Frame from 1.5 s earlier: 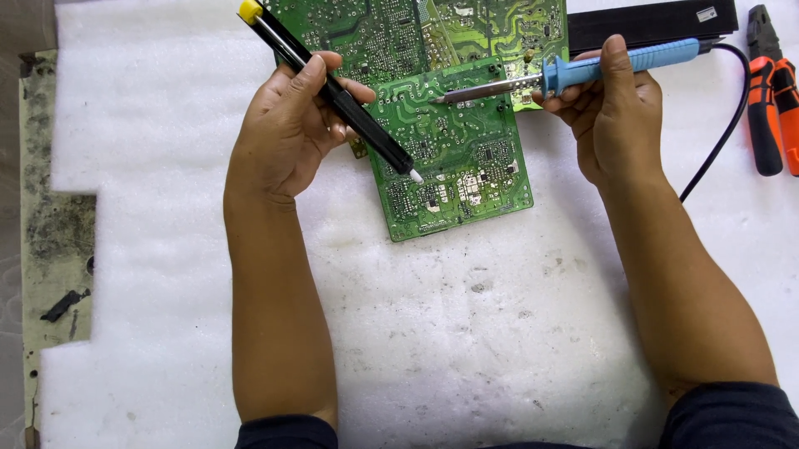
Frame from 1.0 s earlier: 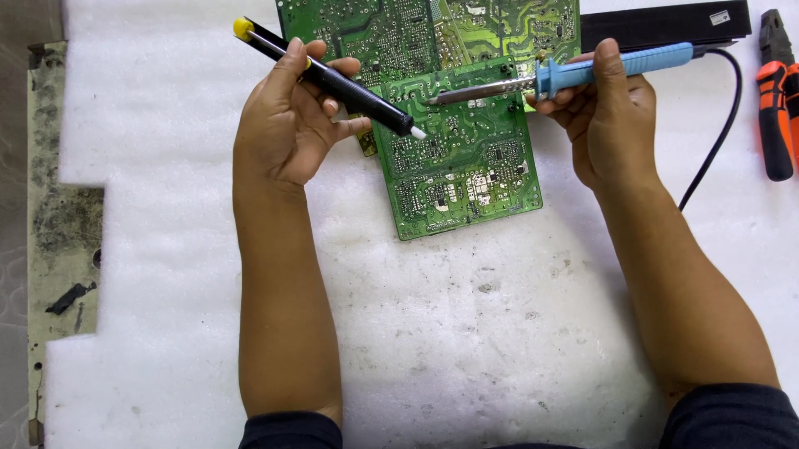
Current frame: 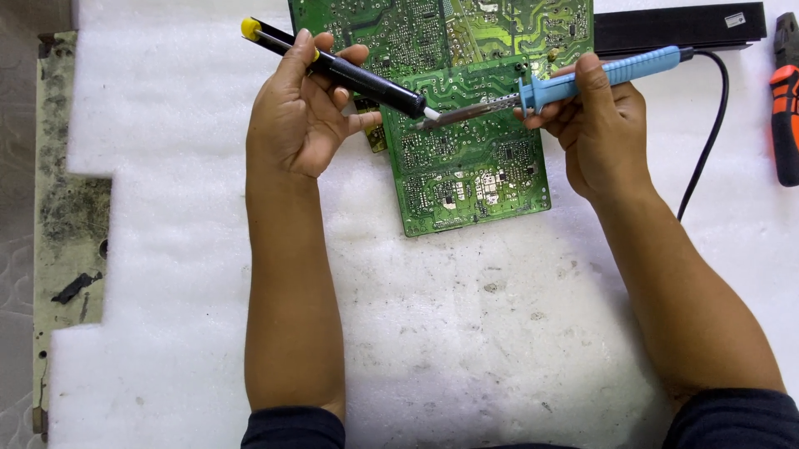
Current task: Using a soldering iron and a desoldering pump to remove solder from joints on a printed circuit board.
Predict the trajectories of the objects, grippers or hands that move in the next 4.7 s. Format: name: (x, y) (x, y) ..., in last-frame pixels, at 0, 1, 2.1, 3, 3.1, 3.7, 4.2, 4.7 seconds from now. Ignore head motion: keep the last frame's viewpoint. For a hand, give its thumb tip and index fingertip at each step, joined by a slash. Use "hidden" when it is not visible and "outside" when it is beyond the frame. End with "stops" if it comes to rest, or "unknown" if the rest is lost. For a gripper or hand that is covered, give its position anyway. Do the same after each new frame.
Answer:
black and yellow desoldering pump: (338, 70) (345, 68) (363, 43) (387, 44) (389, 44) (395, 46) stops
blue-handled soldering iron: (553, 89) (607, 72) (656, 53) (618, 61) (635, 60) (626, 67) (656, 62) (642, 66)
left hand: (303, 37)/(323, 44) (317, 36)/(335, 44) (387, 40)/(380, 31) (424, 53)/(407, 33) (424, 53)/(407, 33) (431, 58)/(417, 36) (436, 60)/(422, 38) (438, 59)/(423, 37)
right hand: (587, 57)/(558, 87) (657, 38)/(616, 64) (718, 20)/(668, 45) (674, 31)/(629, 54) (692, 27)/(646, 56) (678, 31)/(638, 63) (710, 23)/(670, 57) (693, 28)/(655, 62)

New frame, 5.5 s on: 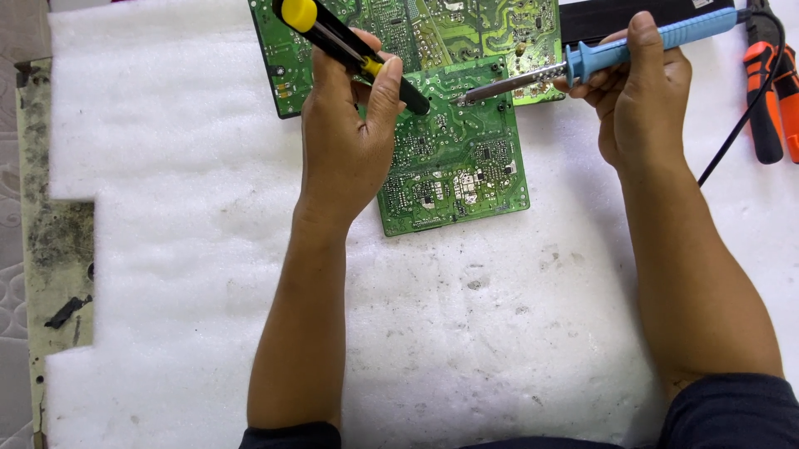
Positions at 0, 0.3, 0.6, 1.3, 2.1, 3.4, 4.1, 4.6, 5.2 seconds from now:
black and yellow desoldering pump: (357, 60) (358, 58) (361, 58) (358, 57) (372, 61) (377, 64) (350, 64) (324, 50) (318, 53)
blue-handled soldering iron: (595, 59) (587, 65) (589, 64) (602, 52) (597, 55) (629, 47) (599, 57) (594, 52) (569, 61)
left hand: (395, 67)/(379, 49) (395, 67)/(379, 47) (398, 69)/(383, 50) (396, 72)/(381, 47) (408, 81)/(394, 53) (412, 84)/(398, 57) (388, 82)/(377, 56) (362, 61)/(331, 30) (358, 62)/(324, 33)
right hand: (643, 18)/(611, 54) (628, 21)/(600, 55) (632, 21)/(603, 55) (646, 15)/(605, 41) (642, 16)/(600, 44) (675, 4)/(636, 37) (631, 28)/(609, 46) (627, 28)/(610, 45) (603, 35)/(583, 50)

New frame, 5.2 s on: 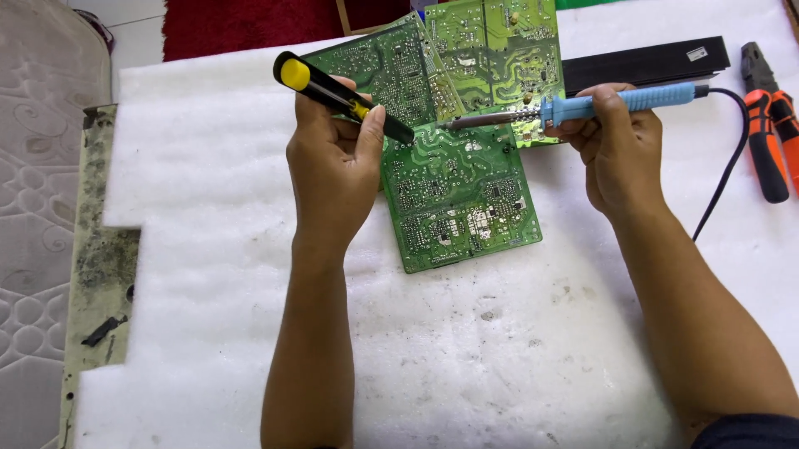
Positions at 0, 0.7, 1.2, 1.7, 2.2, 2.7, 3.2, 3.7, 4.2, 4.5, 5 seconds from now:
black and yellow desoldering pump: (347, 105) (353, 104) (356, 106) (334, 104) (311, 104) (303, 105) (308, 106) (310, 106) (310, 107) (309, 104) (342, 108)
blue-handled soldering iron: (569, 109) (564, 112) (551, 118) (545, 117) (536, 121) (513, 127) (521, 124) (535, 125) (531, 123) (548, 114) (561, 114)
left hand: (380, 112)/(353, 89) (377, 114)/(355, 92) (380, 118)/(358, 94) (361, 113)/(337, 92) (337, 110)/(312, 89) (334, 111)/(307, 91) (337, 112)/(311, 91) (341, 113)/(314, 92) (340, 114)/(315, 95) (341, 111)/(314, 93) (365, 119)/(343, 96)
right hand: (599, 87)/(582, 100) (598, 92)/(577, 96) (586, 99)/(566, 106) (578, 97)/(558, 103) (569, 102)/(546, 108) (538, 111)/(524, 119) (548, 106)/(531, 114) (562, 104)/(548, 114) (564, 104)/(541, 111) (583, 93)/(559, 104) (590, 96)/(574, 98)

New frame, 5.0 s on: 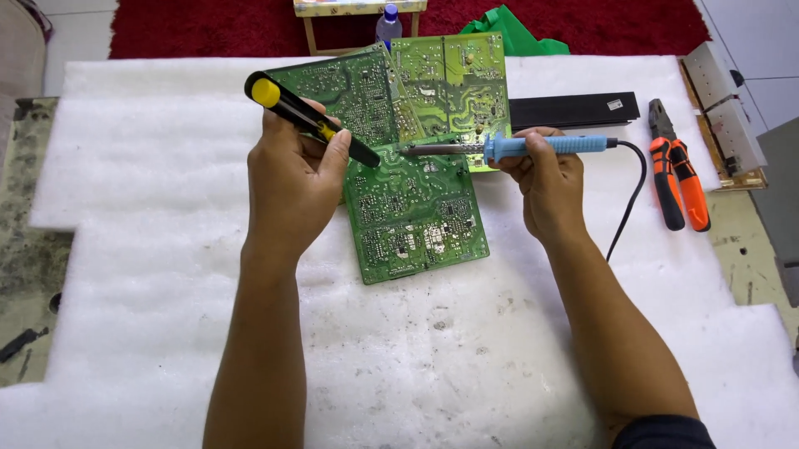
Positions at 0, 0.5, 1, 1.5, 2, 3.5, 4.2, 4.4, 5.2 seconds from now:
black and yellow desoldering pump: (316, 123) (316, 122) (296, 120) (295, 103) (298, 119) (309, 121) stops
blue-handled soldering iron: (509, 147) (502, 151) (491, 154) (485, 154) (490, 158) (518, 144) (527, 138) (517, 142) (531, 140)
left hand: (337, 135)/(318, 113) (341, 132)/(320, 111) (321, 126)/(299, 108) (321, 118)/(297, 99) (324, 132)/(302, 109) (340, 134)/(316, 112) stops
right hand: (533, 134)/(520, 134) (524, 140)/(514, 137) (512, 141)/(499, 140) (510, 140)/(497, 141) (505, 152)/(498, 142) (541, 130)/(529, 134) (554, 125)/(537, 133) (542, 129)/(528, 138) (557, 126)/(543, 132)

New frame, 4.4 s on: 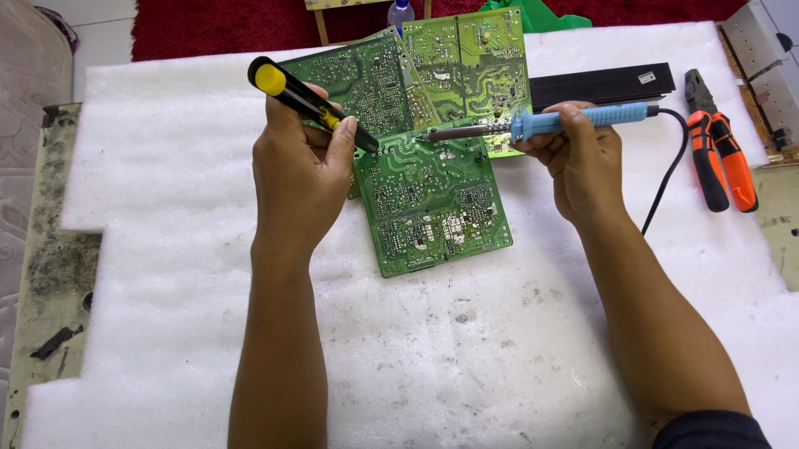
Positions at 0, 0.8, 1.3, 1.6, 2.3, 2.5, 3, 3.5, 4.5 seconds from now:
black and yellow desoldering pump: (317, 109) (318, 110) (319, 109) (351, 115) (340, 111) (332, 112) (343, 111) stops
blue-handled soldering iron: (538, 123) (553, 120) (557, 123) (555, 124) (554, 122) (553, 124) (544, 130) (530, 139) (538, 139)
left hand: (352, 122)/(322, 98) (353, 123)/(325, 99) (354, 121)/(326, 100) (384, 129)/(360, 110) (373, 125)/(348, 105) (364, 124)/(340, 103) (374, 128)/(347, 105) stops
right hand: (565, 107)/(549, 118) (582, 104)/(566, 111) (579, 108)/(567, 115) (577, 107)/(563, 117) (578, 107)/(565, 112) (578, 109)/(564, 115) (567, 116)/(554, 120) (552, 122)/(542, 126) (559, 116)/(542, 130)

